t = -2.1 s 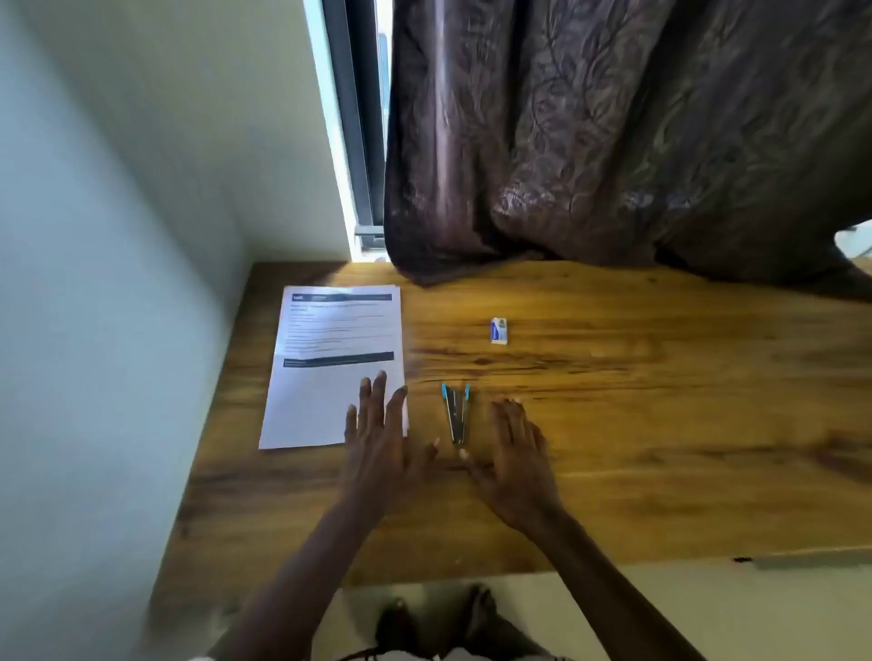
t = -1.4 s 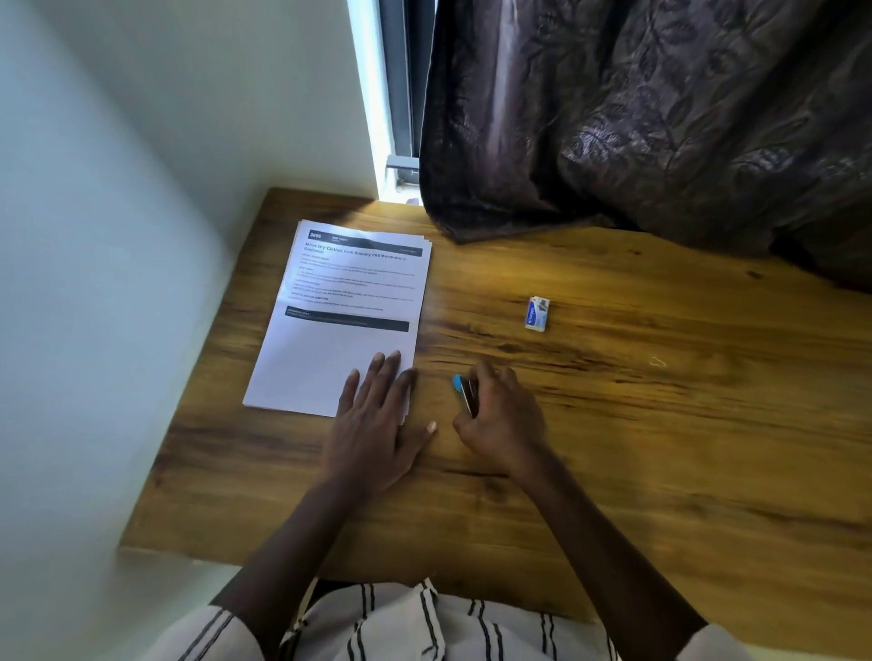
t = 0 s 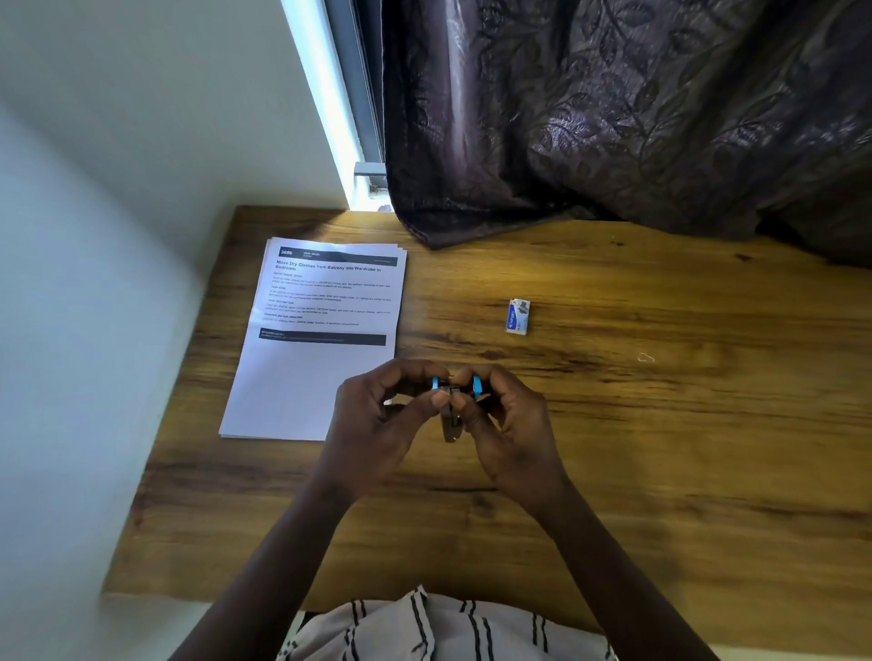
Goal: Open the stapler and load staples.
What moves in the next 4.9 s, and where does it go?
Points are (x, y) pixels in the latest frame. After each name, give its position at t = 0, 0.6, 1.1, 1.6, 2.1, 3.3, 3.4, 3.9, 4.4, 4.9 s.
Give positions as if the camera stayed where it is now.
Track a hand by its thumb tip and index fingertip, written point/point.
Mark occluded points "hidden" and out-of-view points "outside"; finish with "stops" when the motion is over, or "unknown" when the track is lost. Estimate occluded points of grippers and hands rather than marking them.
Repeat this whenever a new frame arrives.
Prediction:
metal stapler with blue tips: (452, 409) (459, 366) (453, 415) (453, 431) (460, 431) (462, 413) (459, 407) (458, 407) (450, 409) (448, 414)
left hand: (440, 393)/(442, 374) (393, 364)/(396, 350) (422, 401)/(431, 402) (479, 387)/(477, 383) (466, 404)/(483, 387) (468, 408)/(465, 371) (466, 404)/(464, 369) (458, 405)/(463, 368) (461, 412)/(460, 376) (458, 420)/(454, 388)
right hand: (453, 392)/(453, 379) (534, 344)/(528, 313) (507, 363)/(499, 335) (495, 375)/(486, 339) (494, 372)/(483, 345) (495, 374)/(505, 338) (486, 382)/(493, 347) (480, 387)/(477, 359) (465, 400)/(468, 378) (457, 403)/(458, 394)

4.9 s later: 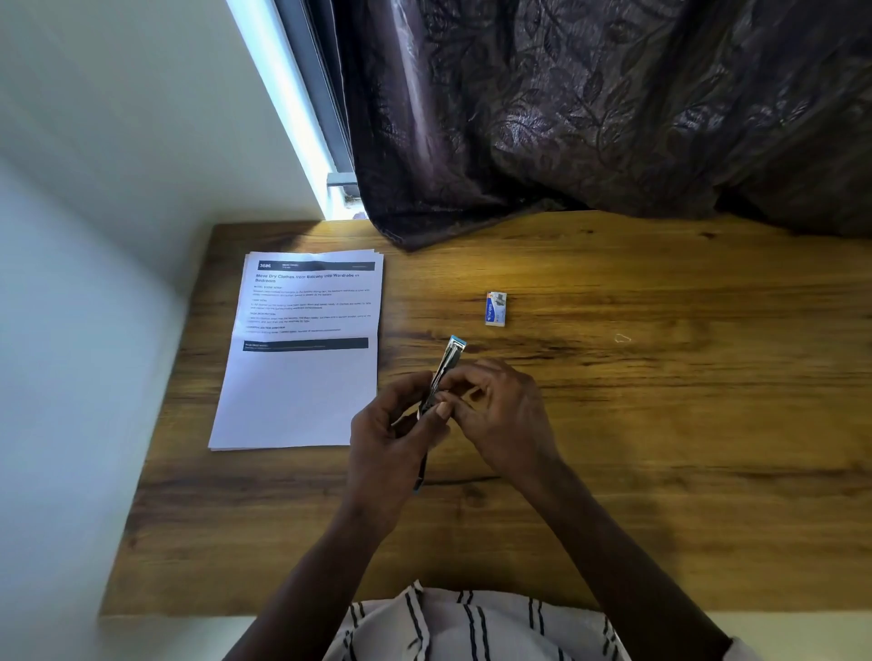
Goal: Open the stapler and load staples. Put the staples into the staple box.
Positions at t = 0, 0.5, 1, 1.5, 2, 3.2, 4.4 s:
metal stapler with blue tips: (429, 406) (431, 410) (395, 434) (390, 456) (417, 463) (414, 423) (401, 408)
left hand: (439, 410)/(434, 380) (439, 409)/(437, 383) (401, 399)/(395, 392) (396, 403)/(406, 410) (421, 434)/(419, 404) (432, 422)/(402, 391) (505, 310)/(482, 296)
right hand: (438, 395)/(438, 386) (440, 401)/(443, 395) (474, 415)/(470, 408) (471, 427)/(471, 412) (422, 396)/(430, 379) (498, 434)/(495, 419) (521, 384)/(542, 337)

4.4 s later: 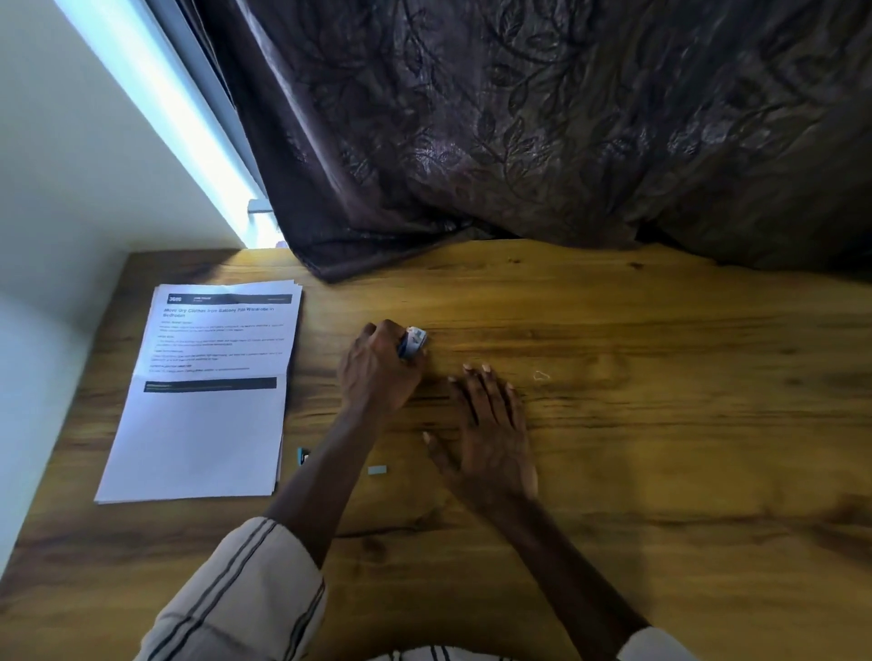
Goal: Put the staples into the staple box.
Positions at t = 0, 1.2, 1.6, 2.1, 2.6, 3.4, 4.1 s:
small blue and white staple box: (411, 343) (391, 458) (387, 468) (364, 492) (357, 524) (354, 532) (359, 520)
left hand: (420, 347)/(399, 331) (392, 472)/(398, 433) (386, 481)/(393, 439) (366, 512)/(370, 468) (357, 545)/(368, 503) (354, 556)/(363, 515) (364, 546)/(367, 506)
right hand: (431, 428)/(457, 375) (417, 463)/(411, 442) (408, 469)/(404, 452) (400, 489)/(390, 473) (392, 533)/(380, 513) (389, 545)/(383, 525) (407, 526)/(398, 511)

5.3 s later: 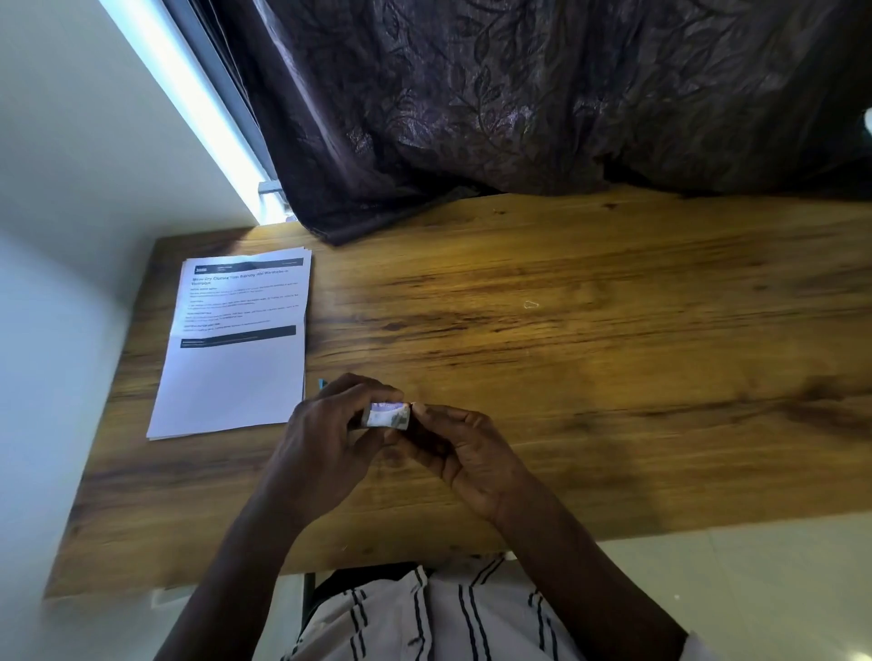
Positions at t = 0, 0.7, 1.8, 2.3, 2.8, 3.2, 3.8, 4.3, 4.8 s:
small blue and white staple box: (387, 416) (391, 417) (389, 433) (387, 436) (362, 426) (355, 433) (351, 435) (339, 412) (352, 407)
short strip of staples: hidden hidden (387, 394) (387, 394) (387, 394) (387, 394) (388, 396) (390, 386) (370, 387)
short strip of staples: hidden hidden hidden (412, 413) (431, 407) (429, 412) hidden hidden hidden
left hand: (388, 433)/(404, 396) (392, 439)/(408, 405) (399, 456)/(396, 420) (403, 459)/(394, 424) (372, 443)/(360, 413) (364, 450)/(353, 420) (362, 449)/(347, 421) (346, 429)/(337, 400) (360, 425)/(348, 393)
right hand: (413, 407)/(396, 412) (413, 416)/(399, 419) (415, 406)/(415, 409) (423, 408)/(412, 396) (435, 410)/(432, 394) (424, 413)/(433, 386) (392, 398)/(396, 383) (399, 391)/(391, 381) (381, 385)/(376, 378)

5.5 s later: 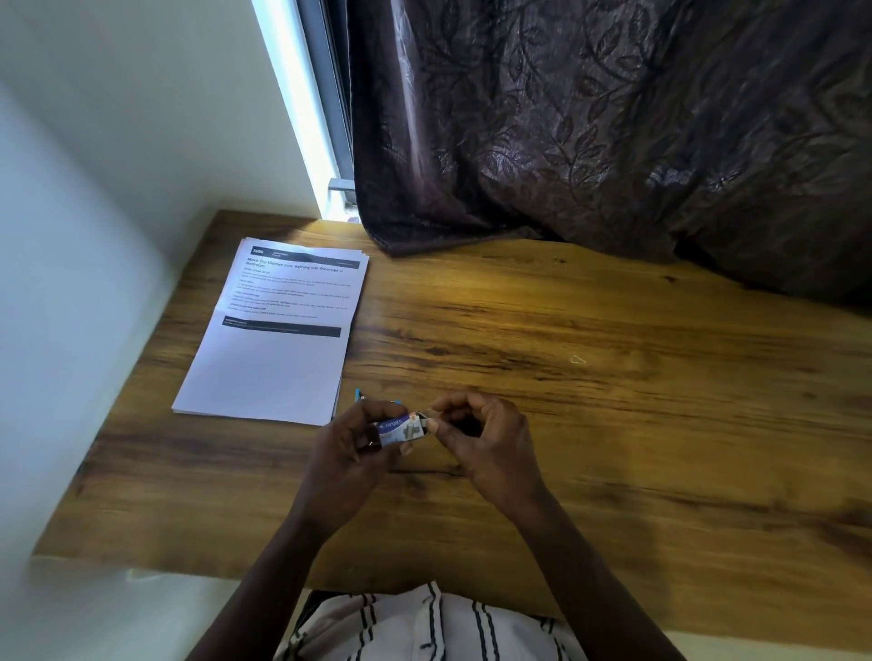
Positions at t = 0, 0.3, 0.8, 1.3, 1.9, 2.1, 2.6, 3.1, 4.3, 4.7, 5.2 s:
small blue and white staple box: (401, 429) (403, 427) (405, 428) (402, 429) (407, 429) (404, 434) (404, 431) (406, 436) (428, 403) (447, 355) (437, 323)
left hand: (408, 446)/(405, 411) (409, 443)/(406, 409) (412, 446)/(409, 411) (412, 446)/(408, 411) (424, 441)/(416, 405) (425, 437)/(419, 413) (423, 437)/(413, 406) (425, 445)/(420, 408) (450, 416)/(444, 366) (454, 378)/(450, 331) (446, 342)/(430, 295)
right hand: (434, 422)/(432, 410) (435, 421)/(432, 410) (436, 422)/(434, 416) (429, 425)/(423, 412) (434, 422)/(436, 403) (432, 423)/(432, 408) (435, 425)/(433, 413) (433, 430)/(432, 418) (449, 391)/(446, 385) (459, 332)/(459, 333) (465, 350)/(470, 326)

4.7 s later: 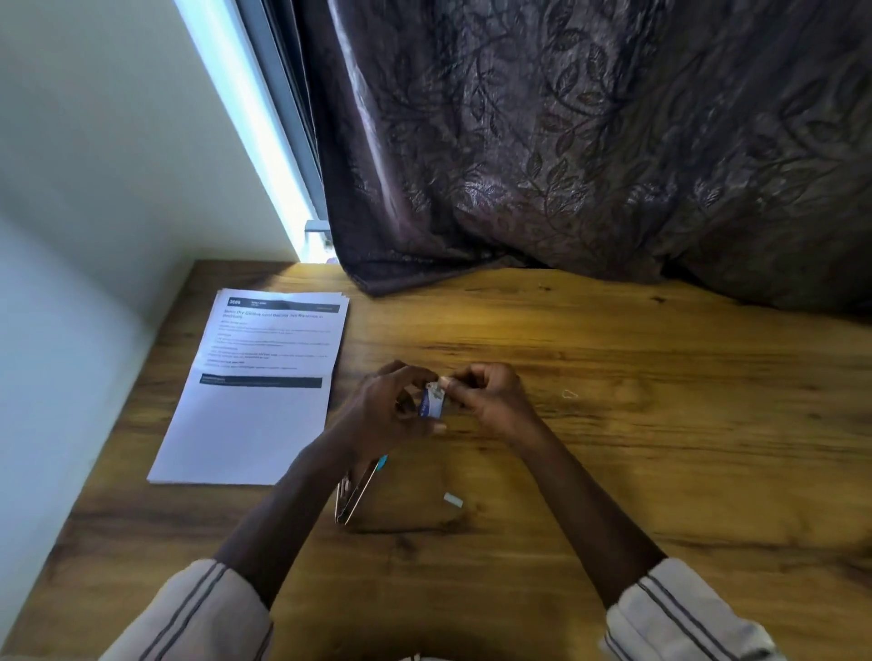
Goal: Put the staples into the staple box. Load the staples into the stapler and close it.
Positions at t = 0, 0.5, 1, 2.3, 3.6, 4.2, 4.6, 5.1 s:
metal stapler with blue tips: (353, 492) (353, 492) (353, 492) (280, 483) (238, 489) (233, 487) (221, 480) (226, 491)
small blue and white staple box: (432, 401) (422, 365) stops
short strip of staples: (454, 500) (454, 500) hidden (365, 495) hidden hidden (288, 438) (278, 425)
left hand: (440, 427)/(433, 376) (431, 386)/(412, 337) (340, 476)/(327, 463) (277, 433)/(296, 420) (261, 436)/(286, 416) (263, 424)/(294, 407) (259, 412)/(286, 402) (251, 416)/(288, 403)
right hand: (443, 377)/(443, 377) (452, 392)/(455, 365) (439, 489)/(455, 450) (336, 495)/(344, 478) (266, 432)/(265, 428) (253, 455)/(275, 435) (244, 470)/(257, 431) (279, 422)/(261, 414)

